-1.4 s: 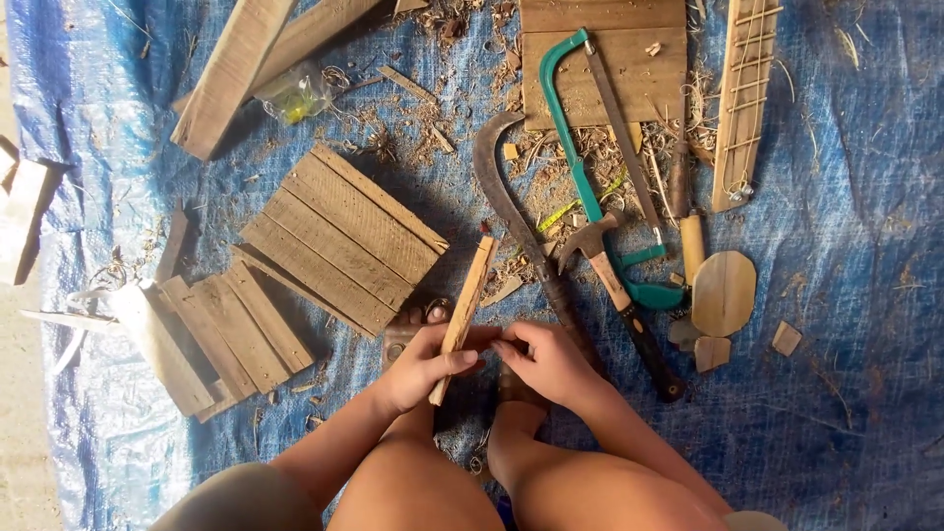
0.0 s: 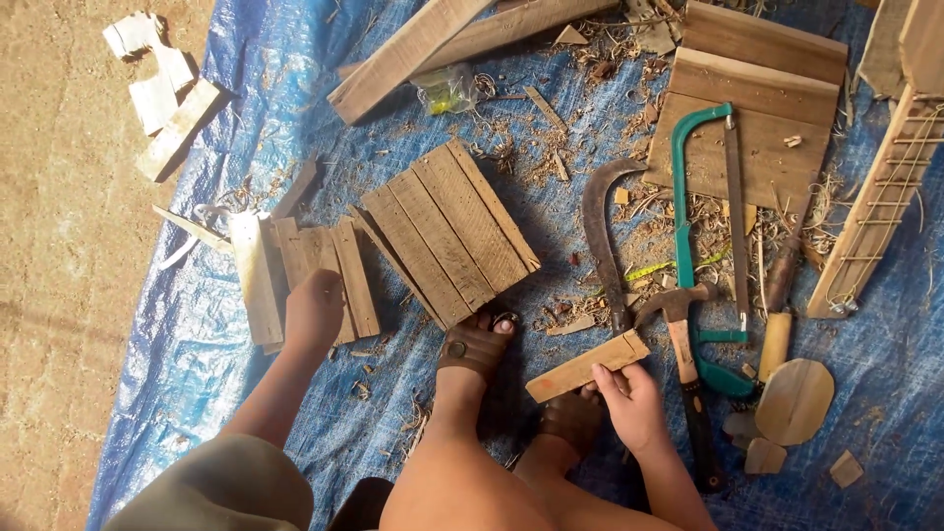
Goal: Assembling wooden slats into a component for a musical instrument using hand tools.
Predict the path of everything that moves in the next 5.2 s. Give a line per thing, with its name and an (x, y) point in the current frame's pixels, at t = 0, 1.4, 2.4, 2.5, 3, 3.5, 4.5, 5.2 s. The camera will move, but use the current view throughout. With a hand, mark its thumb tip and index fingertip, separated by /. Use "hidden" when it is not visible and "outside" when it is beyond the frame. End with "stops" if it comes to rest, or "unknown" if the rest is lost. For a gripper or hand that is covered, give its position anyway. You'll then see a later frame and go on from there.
short wooden slat: (587, 366) (582, 258) (579, 243) stops
curved machete with dark handle: (614, 295) (631, 325) (647, 316) (649, 310) (603, 302) (598, 300) stops
left hand: (335, 288)/(337, 285) (589, 261)/(585, 246) (581, 243)/(573, 233) (579, 244)/(573, 234) (578, 244)/(570, 233) (580, 242)/(571, 233) (685, 186)/(662, 115) (576, 258)/(569, 241)
right hand: (600, 373)/(594, 370) (675, 384)/(686, 381) (644, 356)/(642, 353) (645, 355)/(641, 357) (607, 361)/(622, 359) (606, 364)/(621, 358) (614, 367)/(632, 370) (609, 367)/(632, 358)

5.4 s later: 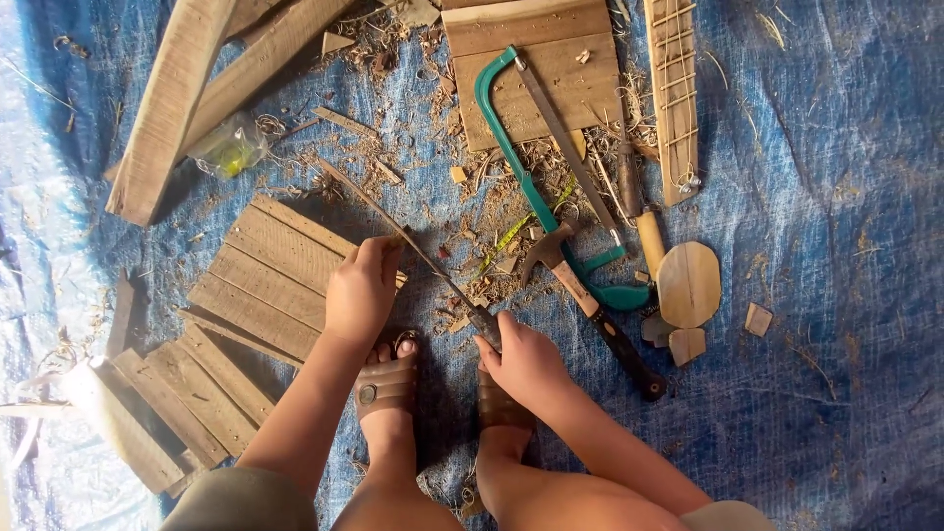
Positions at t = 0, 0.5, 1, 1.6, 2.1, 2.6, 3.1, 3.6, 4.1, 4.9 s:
short wooden slat: (397, 242) (413, 234) (408, 224) (436, 202) (443, 203) (456, 207) (448, 184) (437, 201) (441, 194) (434, 218)
curved machete with dark handle: (454, 286) (471, 283) (474, 283) (498, 273) (501, 273) (506, 274) (505, 261) (494, 267) (499, 268) (480, 268)
left hand: (398, 250)/(390, 244) (413, 245)/(402, 244) (410, 238)/(402, 236) (343, 319)/(309, 293) (397, 329)/(328, 275) (390, 314)/(327, 270) (380, 305)/(321, 273) stops
right hand: (481, 344)/(501, 324) (495, 337)/(518, 317) (497, 343)/(523, 323) (516, 326)/(538, 317) (519, 327)/(541, 320) (517, 326)/(543, 315) (515, 325)/(540, 309) (505, 327)/(529, 314) (504, 323)/(523, 319) (494, 322)/(518, 314)

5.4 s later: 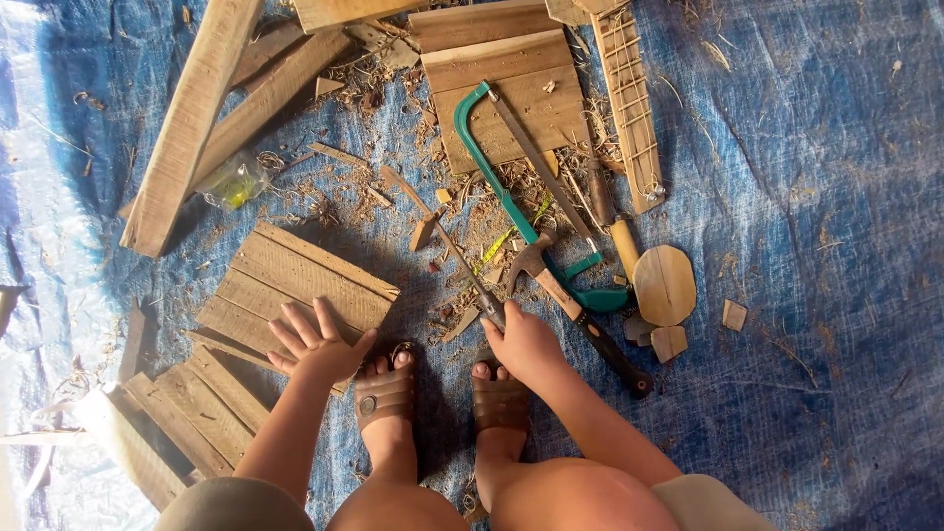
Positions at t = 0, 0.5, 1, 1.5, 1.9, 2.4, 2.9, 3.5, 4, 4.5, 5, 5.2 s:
short wooden slat: (422, 232) (423, 243) (421, 250) (428, 227) (426, 236) (409, 248) (409, 224) (374, 262) (372, 255) (350, 267) (333, 262) (344, 255)
curved machete with dark handle: (474, 276) (470, 284) (467, 294) (480, 282) (480, 286) (469, 297) (474, 283) (448, 304) (450, 300) (424, 307) (418, 307) (422, 298)
left hand: (371, 328)/(314, 300) (371, 328)/(314, 299) (373, 327)/(316, 299) (373, 326)/(316, 299) (373, 326)/(315, 298) (373, 327)/(315, 299) (375, 326)/(315, 299) (373, 325)/(316, 298) (371, 330)/(311, 302) (363, 280)/(352, 278) (342, 264)/(320, 259) (339, 289)/(270, 260)
right hand: (487, 323)/(507, 319) (490, 332)/(509, 324) (487, 337)/(507, 322) (494, 330)/(514, 322) (498, 334)/(519, 323) (484, 346)/(507, 334) (480, 336)/(502, 325) (472, 354)/(493, 337) (469, 350)/(488, 340) (456, 357)/(475, 343) (446, 352)/(464, 340) (447, 343)/(466, 336)

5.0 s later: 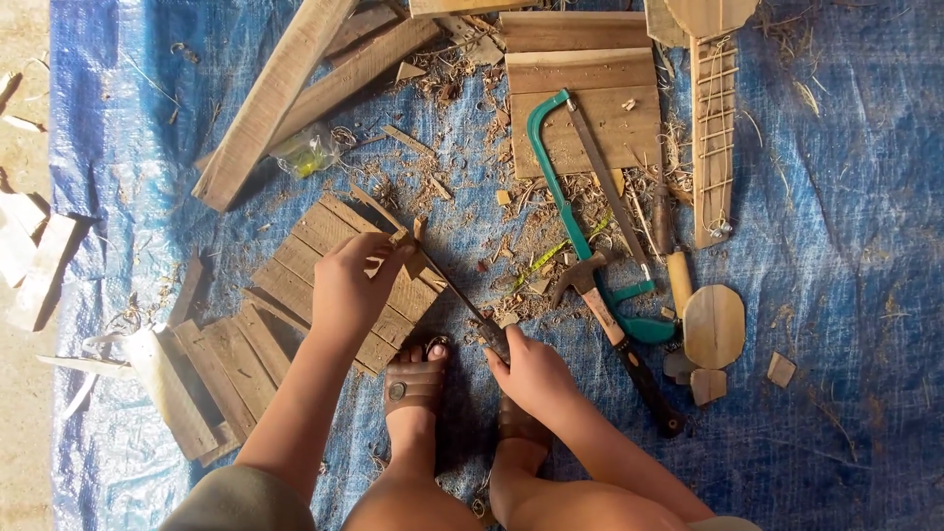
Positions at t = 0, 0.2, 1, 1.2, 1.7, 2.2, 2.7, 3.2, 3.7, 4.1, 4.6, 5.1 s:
short wooden slat: (406, 248) (417, 242) (398, 242) (411, 245) (353, 228) (390, 212) (390, 212) (410, 193) (395, 186) (321, 228) (334, 231) (342, 231)
curved machete with dark handle: (469, 305) (475, 297) (456, 295) (468, 293) (462, 318) (480, 306) (523, 300) (527, 306) (526, 302) (499, 310) (443, 329) (439, 331)
left hand: (410, 251)/(390, 242) (402, 274)/(341, 234) (400, 354)/(324, 296) (399, 357)/(322, 300) (379, 303)/(293, 267) (333, 265)/(273, 246) (389, 203)/(381, 192) (388, 206)/(390, 191) (372, 226)/(391, 166) (330, 268)/(295, 192) (347, 264)/(301, 195) (330, 272)/(301, 189)
right hand: (490, 356)/(509, 347) (493, 347)/(512, 343) (475, 348)/(494, 337) (484, 346)/(505, 340) (477, 361)/(496, 354) (494, 360)/(512, 360) (530, 358)/(541, 364) (532, 360)/(543, 364) (530, 359)/(539, 364) (507, 366)/(522, 370) (474, 381)/(487, 379) (478, 370)/(494, 359)

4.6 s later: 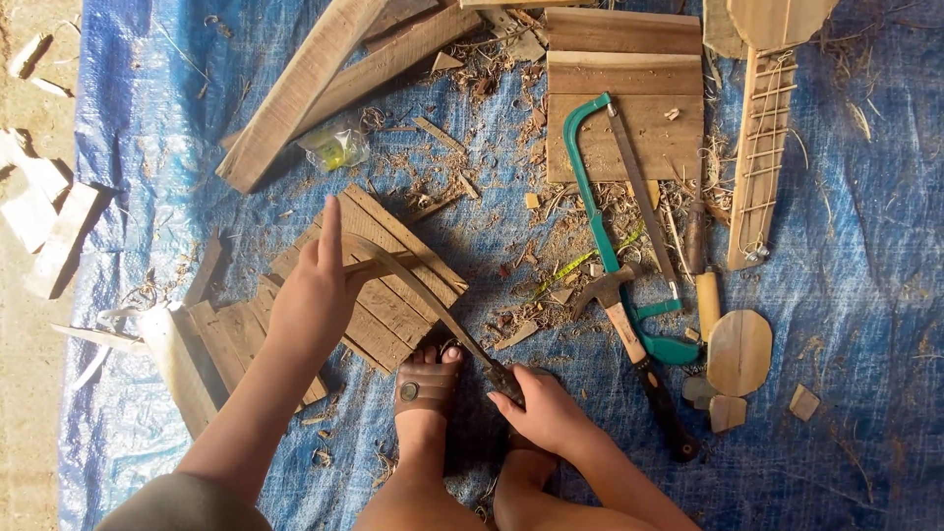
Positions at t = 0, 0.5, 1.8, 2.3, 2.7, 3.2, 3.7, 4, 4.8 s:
short wooden slat: (372, 268) (379, 265) (427, 267) (432, 269) (438, 259) (448, 272) (428, 261) (416, 251) (397, 258)
curved machete with dark handle: (466, 341) (461, 340) (468, 341) (466, 342) (472, 340) (465, 340) (468, 335) (469, 332) (475, 320)
left hand: (372, 271)/(329, 198) (354, 277)/(329, 191) (370, 272)/(343, 187) (374, 269)/(357, 183) (374, 250)/(375, 162) (372, 269)/(388, 192) (367, 266)/(356, 261) (356, 263)/(341, 270) (371, 257)/(352, 260)
right hand: (495, 398)/(509, 396) (499, 384)/(516, 374) (507, 389)/(521, 384) (501, 393)/(519, 386) (502, 388)/(518, 374) (504, 395)/(514, 368) (500, 384)/(518, 378) (504, 383)/(523, 376) (513, 374)/(527, 356)

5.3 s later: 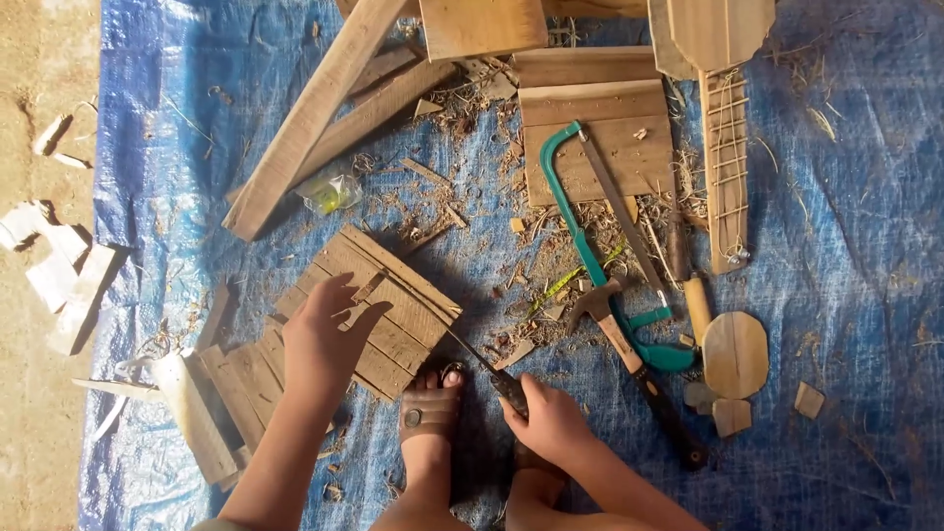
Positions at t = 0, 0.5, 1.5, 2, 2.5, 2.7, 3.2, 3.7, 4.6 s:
short wooden slat: (369, 286) (381, 282) (394, 301) (316, 224) (327, 237) (312, 219) (303, 215) (323, 254) (323, 254)
curved machete with dark handle: (472, 351) (476, 350) (482, 366) (429, 295) (432, 306) (430, 296) (424, 295) (429, 307) (438, 305)
left hand: (385, 313)/(350, 279) (351, 341)/(279, 319) (223, 349)/(264, 335) (395, 365)/(325, 329) (401, 364)/(323, 328) (387, 361)/(305, 333) (314, 333)/(224, 324) (334, 265)/(326, 239) (307, 260)/(300, 249)
right hand: (508, 403)/(519, 391) (508, 394)/(521, 386) (507, 415)/(519, 411) (461, 341)/(478, 334) (459, 348)/(475, 334) (459, 344)/(479, 332) (453, 342)/(470, 335) (460, 349)/(477, 344) (462, 350)/(482, 340)

